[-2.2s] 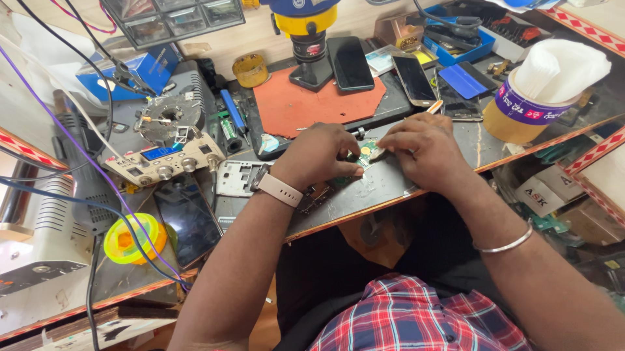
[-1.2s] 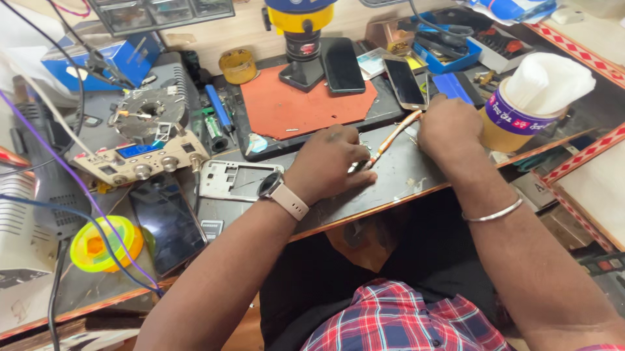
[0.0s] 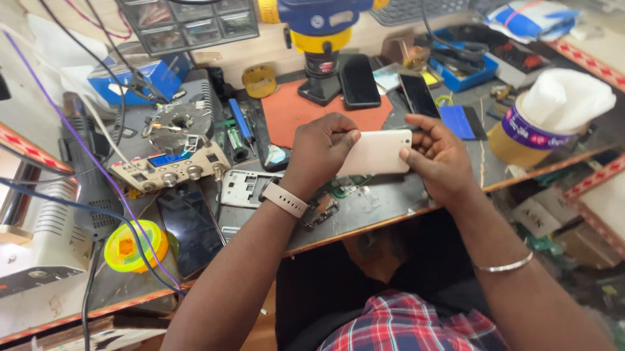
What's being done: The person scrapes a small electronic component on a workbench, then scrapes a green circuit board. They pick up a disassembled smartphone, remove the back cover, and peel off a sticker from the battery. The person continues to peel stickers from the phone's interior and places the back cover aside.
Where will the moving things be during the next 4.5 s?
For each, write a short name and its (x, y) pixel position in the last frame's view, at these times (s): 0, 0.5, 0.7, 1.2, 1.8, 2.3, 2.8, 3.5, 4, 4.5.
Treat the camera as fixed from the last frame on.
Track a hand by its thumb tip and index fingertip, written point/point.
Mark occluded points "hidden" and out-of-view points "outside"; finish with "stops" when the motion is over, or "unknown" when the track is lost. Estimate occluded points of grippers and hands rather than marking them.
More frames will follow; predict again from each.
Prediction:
smartphone body with black interior: (371, 153) (363, 137) (375, 155) (362, 133) (356, 133) (358, 135) (371, 130) (391, 152) (387, 156) (381, 157)
white phone back cover: (371, 153) (364, 137) (375, 156) (365, 133) hidden hidden hidden hidden hidden hidden
left hand: (359, 134)/(354, 130) (357, 131)/(358, 130) (373, 158)/(378, 149) (374, 127)/(342, 128) (383, 131)/(322, 103) (378, 135)/(326, 100) (394, 169)/(338, 87) (387, 194)/(377, 109) (389, 190)/(380, 117) (386, 185)/(372, 138)
right hand: (404, 154)/(409, 120) (396, 155)/(403, 126) (390, 163)/(388, 150) (392, 171)/(380, 153) (391, 170)/(382, 149) (391, 172)/(379, 155) (389, 169)/(384, 172) (411, 155)/(410, 122) (420, 148)/(409, 134) (418, 152)/(408, 136)

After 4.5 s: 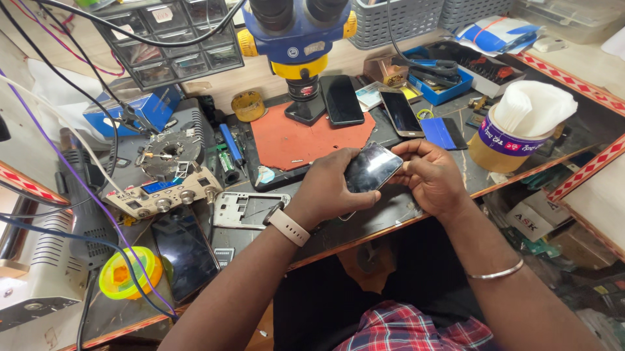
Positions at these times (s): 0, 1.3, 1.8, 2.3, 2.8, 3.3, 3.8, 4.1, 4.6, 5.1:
orange and white toothbrush: (380, 159) (380, 159) (380, 159) (380, 159) (380, 159) (355, 163) (352, 160) (358, 157) (359, 210) (349, 209)
smartphone body with black interior: (369, 171) (352, 183) (354, 193) (329, 166) (312, 153) (307, 149) (305, 151) (299, 151) (329, 163) (345, 170)
white phone back cover: hidden (391, 192) (388, 187) (414, 169) (418, 165) stops
orange phone battery: hidden (353, 184) (355, 193) (330, 167) (312, 150) (309, 150) (306, 152) (300, 152) (331, 166) (346, 176)
left hand: (376, 198)/(360, 153) (338, 159)/(349, 154) (350, 182)/(338, 151) (320, 155)/(312, 131) (300, 142)/(302, 131) (304, 137)/(308, 132) (294, 133)/(313, 129) (276, 118)/(300, 124) (292, 120)/(338, 135) (297, 120)/(360, 139)
right hand: (405, 164)/(395, 149) (396, 162)/(392, 146) (392, 159)/(391, 146) (425, 142)/(428, 128) (380, 162)/(377, 145) (366, 164)/(360, 161) (365, 160)/(362, 155) (376, 148)/(369, 142) (383, 238)/(367, 195) (375, 236)/(355, 190)

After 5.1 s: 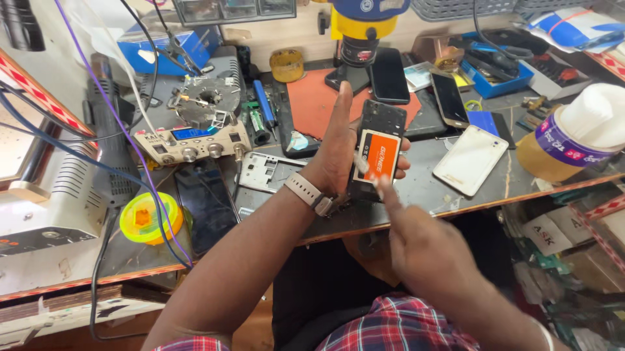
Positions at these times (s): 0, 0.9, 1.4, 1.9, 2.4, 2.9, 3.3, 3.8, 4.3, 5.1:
orange and white toothbrush: (385, 191) (406, 140) (382, 182) (375, 187) (386, 182) (399, 168) (380, 179) (385, 162) (393, 181) (493, 157)
smartphone body with black interior: (377, 151) (384, 164) (376, 149) (356, 136) (348, 134) (365, 142) (378, 154) (385, 168) (375, 157) (356, 139)
orange phone battery: (377, 157) (383, 170) (377, 155) (357, 139) (349, 136) (366, 146) (378, 161) (383, 177) (375, 163) (357, 144)
left hand: (338, 89)/(398, 120) (367, 104)/(417, 120) (338, 91)/(396, 114) (316, 93)/(371, 114) (306, 96)/(363, 112) (331, 94)/(384, 119) (343, 102)/(394, 126) (361, 114)/(400, 145) (337, 97)/(399, 125) (326, 86)/(368, 99)
right hand: (396, 223)/(385, 173) (411, 188)/(418, 135) (391, 219)/(384, 168) (389, 229)/(385, 182) (390, 233)/(387, 184) (398, 218)/(400, 170) (394, 217)/(390, 167) (397, 201)/(396, 153) (403, 222)/(400, 175) (491, 167)/(497, 162)

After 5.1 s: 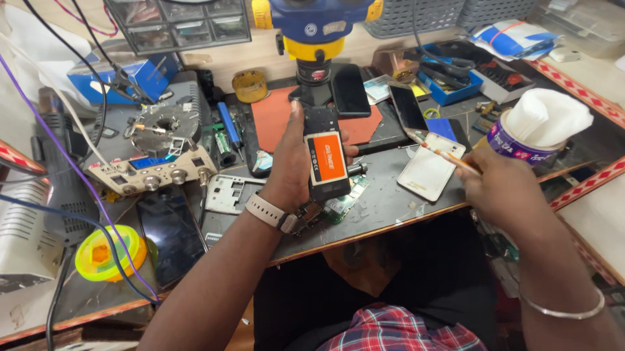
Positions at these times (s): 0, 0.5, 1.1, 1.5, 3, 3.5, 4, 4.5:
orange and white toothbrush: (456, 161) (416, 158) (427, 148) (427, 148) (378, 161) (386, 160) (378, 190) (375, 193)
smartphone body with black interior: (325, 153) (322, 151) (331, 159) (329, 158) (341, 173) (352, 175) (333, 153) (319, 148)
orange phone battery: (326, 158) (323, 155) (329, 163) (331, 156) (368, 147) stops
left hand: (290, 105)/(333, 114) (286, 102)/(330, 116) (299, 112)/(341, 130) (294, 116)/(336, 130) (319, 120)/(364, 139) (335, 127)/(367, 144) (293, 110)/(341, 121) (276, 112)/(328, 117)
right hand: (456, 170)/(462, 164) (437, 157)/(427, 143) (353, 187)/(348, 175) (361, 190)/(352, 183) (372, 169)/(362, 152) (372, 165)/(365, 156) (365, 198)/(362, 189) (354, 187)/(351, 182)

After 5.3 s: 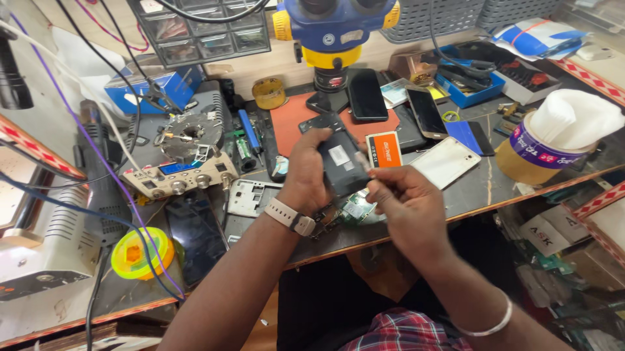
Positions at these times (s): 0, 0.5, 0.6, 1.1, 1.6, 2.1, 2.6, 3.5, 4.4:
orange and white toothbrush: (383, 185) (398, 186) (402, 170) (410, 164) (394, 185) (396, 182) (425, 154) (404, 206) (436, 173)
smartphone body with black interior: (335, 156) (349, 143) (344, 140) (345, 140) (346, 139) (349, 140) (358, 142) (370, 173) (370, 179)
left hand: (328, 130)/(351, 138) (349, 134)/(355, 146) (346, 133)/(356, 144) (346, 132)/(359, 145) (343, 133)/(356, 147) (345, 134)/(362, 150) (351, 136)/(369, 149) (373, 146)/(384, 138) (388, 180)/(375, 130)
right hand: (372, 185)/(373, 175) (390, 178)/(394, 173) (391, 173)/(396, 169) (395, 164)/(404, 164) (383, 175)/(390, 176) (391, 169)/(401, 173) (424, 150)/(426, 148) (382, 201)/(387, 194) (429, 168)/(433, 163)

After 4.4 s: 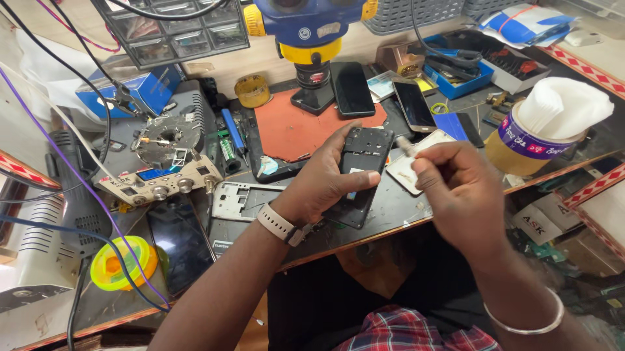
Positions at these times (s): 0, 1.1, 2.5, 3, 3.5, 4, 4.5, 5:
orange and white toothbrush: (425, 168) (434, 141) (435, 193) (425, 200) (374, 244) (400, 210) (393, 230) (405, 199)
smartphone body with black interior: (359, 176) (379, 157) (370, 172) (359, 213) (365, 206) (364, 206) (357, 207) (353, 213)
left hand: (376, 177)/(363, 126) (383, 183)/(365, 159) (375, 199)/(357, 177) (354, 231)/(347, 218) (358, 231)/(349, 224) (360, 226)/(353, 225) (355, 225)/(346, 231) (353, 226)/(343, 231)
right hand: (419, 163)/(422, 158) (417, 133)/(427, 134) (413, 171)/(412, 165) (413, 204)/(418, 194) (359, 227)/(360, 217) (375, 205)/(374, 197) (377, 209)/(377, 204) (388, 199)/(391, 196)

